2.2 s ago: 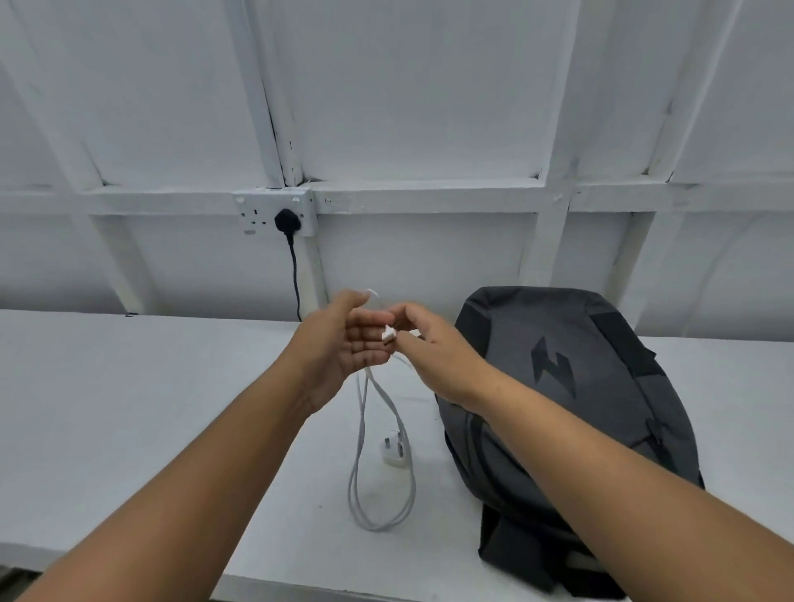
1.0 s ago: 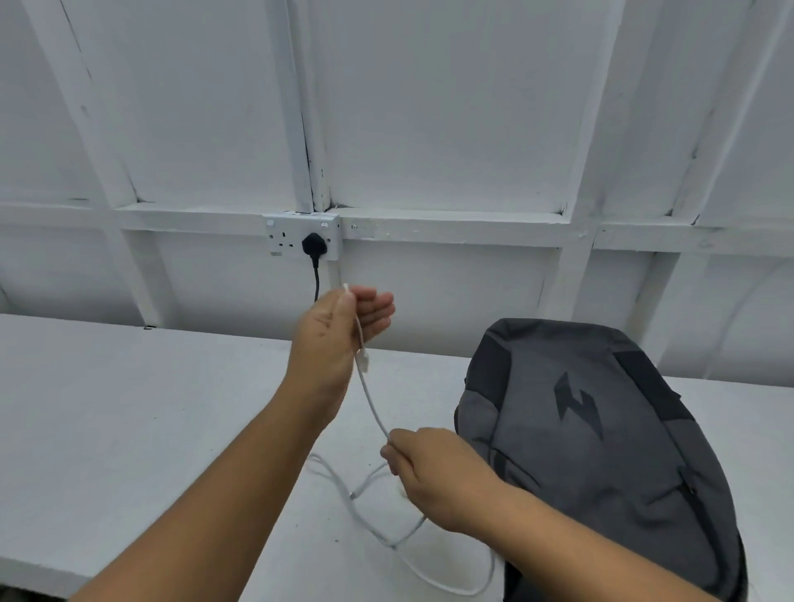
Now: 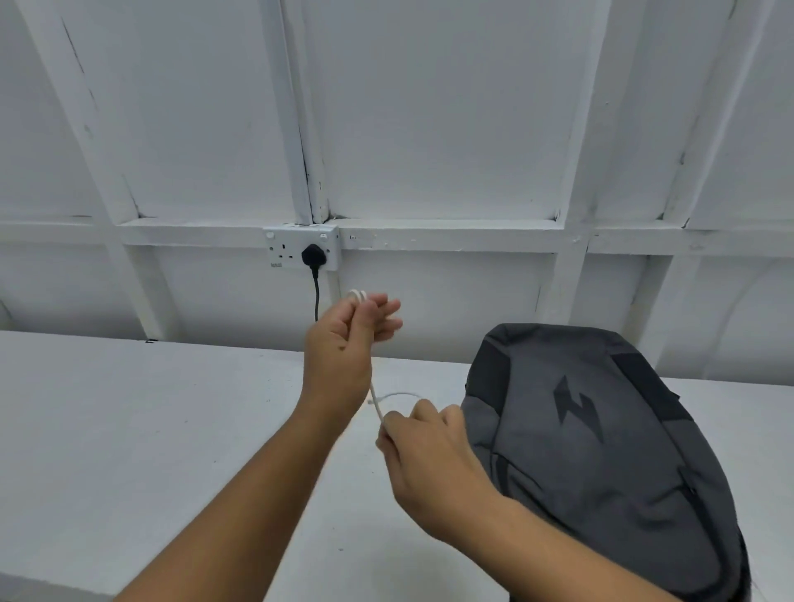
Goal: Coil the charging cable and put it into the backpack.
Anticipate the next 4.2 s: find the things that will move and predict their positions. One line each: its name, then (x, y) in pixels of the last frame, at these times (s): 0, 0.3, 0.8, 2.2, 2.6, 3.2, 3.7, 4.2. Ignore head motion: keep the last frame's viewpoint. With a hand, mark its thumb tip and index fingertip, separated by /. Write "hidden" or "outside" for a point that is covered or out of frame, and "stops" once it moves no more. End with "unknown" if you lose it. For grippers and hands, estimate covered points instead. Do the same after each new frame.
white charging cable: (373, 397) (405, 418) (363, 352) (354, 341) (380, 421) (367, 387) (369, 358) (373, 414)
left hand: (363, 302)/(384, 305) (390, 394)/(385, 435) (340, 311)/(366, 312) (347, 287)/(370, 284) (344, 369)/(352, 399) (356, 353)/(388, 373) (379, 366)/(378, 391) (350, 370)/(363, 424)
right hand: (388, 428)/(387, 439) (429, 426)/(437, 433) (391, 450)/(361, 410) (419, 552)/(405, 534) (468, 457)/(461, 474) (401, 394)/(397, 404) (379, 439)/(382, 450) (406, 390)/(396, 436)

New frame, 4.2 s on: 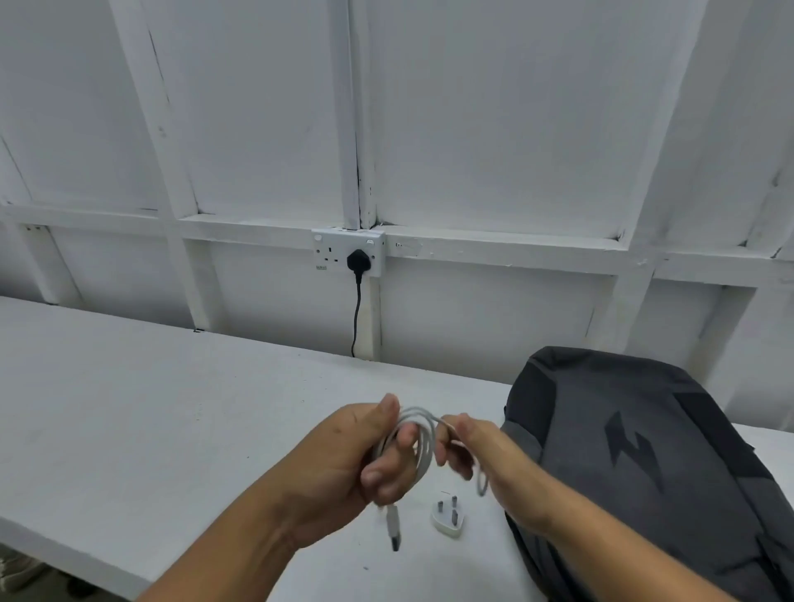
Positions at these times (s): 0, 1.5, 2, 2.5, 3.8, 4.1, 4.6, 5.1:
white charging cable: (417, 437) (390, 323) (408, 354) (423, 364) (406, 372) (427, 363) (430, 383) (440, 398)
left hand: (398, 389)/(408, 449) (377, 300)/(415, 306) (402, 337)/(432, 372) (418, 324)/(457, 350) (430, 354)/(437, 407) (428, 362)/(437, 375) (403, 339)/(428, 355) (429, 362)/(446, 375)
right hand: (453, 414)/(437, 461) (404, 449)/(390, 483) (452, 375)/(530, 333) (413, 417)/(394, 455) (433, 378)/(413, 400) (438, 371)/(426, 392) (453, 390)/(421, 385) (456, 367)/(445, 356)

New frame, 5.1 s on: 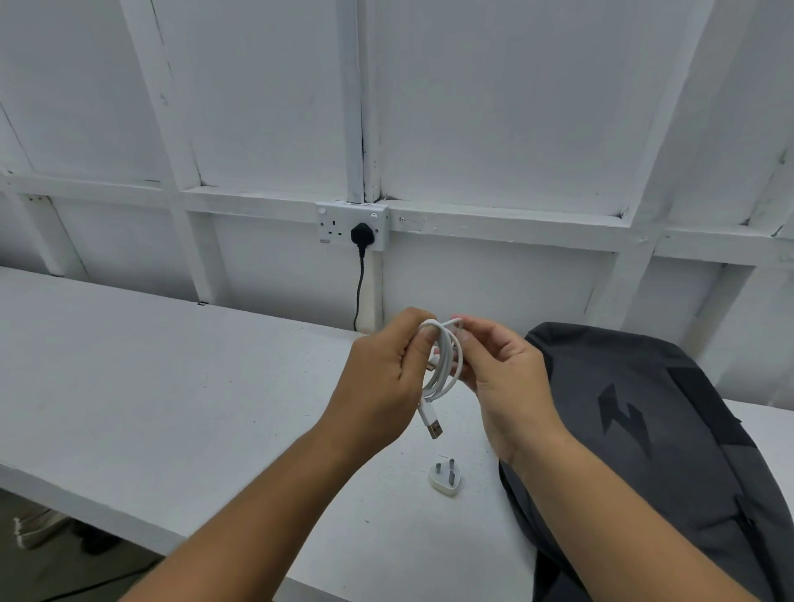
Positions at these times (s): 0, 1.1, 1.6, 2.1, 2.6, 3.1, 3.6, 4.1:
white charging cable: (442, 360) (438, 365) (423, 406) (426, 402) (419, 438) (399, 453) (395, 454) (400, 478)
white plug adapter: (445, 478) (445, 478) (445, 478) (445, 478) (444, 479) (444, 479) (443, 435) (401, 440)
left hand: (432, 324)/(448, 337) (429, 347)/(450, 324) (428, 371)/(445, 356) (401, 365)/(425, 367) (394, 406)/(412, 417) (382, 417)/(399, 427) (378, 419)/(394, 431) (393, 430)/(416, 427)
right hand: (457, 332)/(447, 321) (421, 376)/(406, 357) (430, 417)/(428, 421) (430, 402)/(411, 409) (412, 443)/(407, 445) (448, 474)/(441, 439) (429, 440)/(437, 422) (404, 463)/(406, 444)

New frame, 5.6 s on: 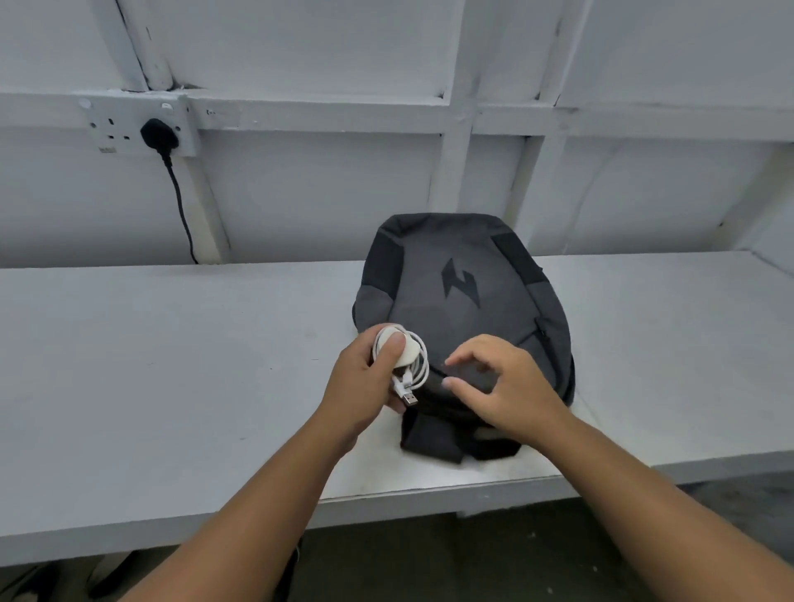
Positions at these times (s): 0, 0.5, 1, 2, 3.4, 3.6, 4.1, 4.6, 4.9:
white charging cable: (413, 367) (545, 374) (480, 330) hidden hidden hidden hidden hidden hidden
white plug adapter: (403, 350) (545, 354) (488, 314) hidden hidden hidden hidden hidden hidden
dark gray backpack: (465, 317) (478, 310) (486, 300) (502, 311) (465, 323) stops
left hand: (398, 335)/(413, 339) (525, 336)/(531, 325) (483, 296)/(475, 318) (497, 328)/(483, 308) (361, 305)/(360, 289) (351, 308)/(357, 311) (353, 308)/(362, 306) (344, 309)/(354, 317) (350, 328)/(347, 334)
right hand: (443, 383)/(447, 366) (524, 304)/(514, 310) (535, 172)/(524, 188) (549, 294)/(537, 298) (483, 333)/(457, 287) (483, 330)/(459, 288) (525, 266)/(497, 255) (523, 296)/(483, 271) (535, 295)/(491, 276)

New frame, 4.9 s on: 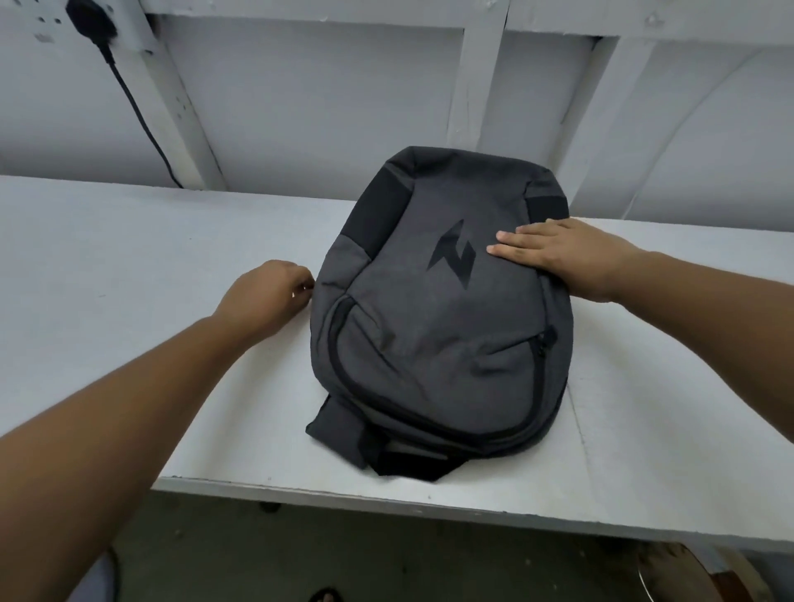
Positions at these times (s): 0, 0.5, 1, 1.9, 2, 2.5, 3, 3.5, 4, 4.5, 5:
dark gray backpack: (443, 304) (413, 312) (433, 290) (415, 312) (423, 320) (409, 331) (437, 352) (556, 179) (547, 118) (578, 117) (578, 117)
left hand: (307, 285)/(304, 292) (245, 299)/(240, 312) (268, 342)/(263, 357) (382, 379)/(377, 389) (364, 372)/(368, 375) (326, 324)/(323, 327) (333, 383)/(321, 333) (446, 262)/(411, 182) (447, 189)/(434, 120) (477, 188)/(429, 113) outside
right hand: (551, 273)/(493, 242) (514, 332)/(493, 275) (446, 349)/(465, 239) (438, 390)/(457, 310) (405, 401)/(445, 333) (448, 313)/(470, 311) (561, 392)/(554, 353) (641, 290)/(680, 238) (602, 215)/(643, 176) (676, 239)/(716, 203) outside

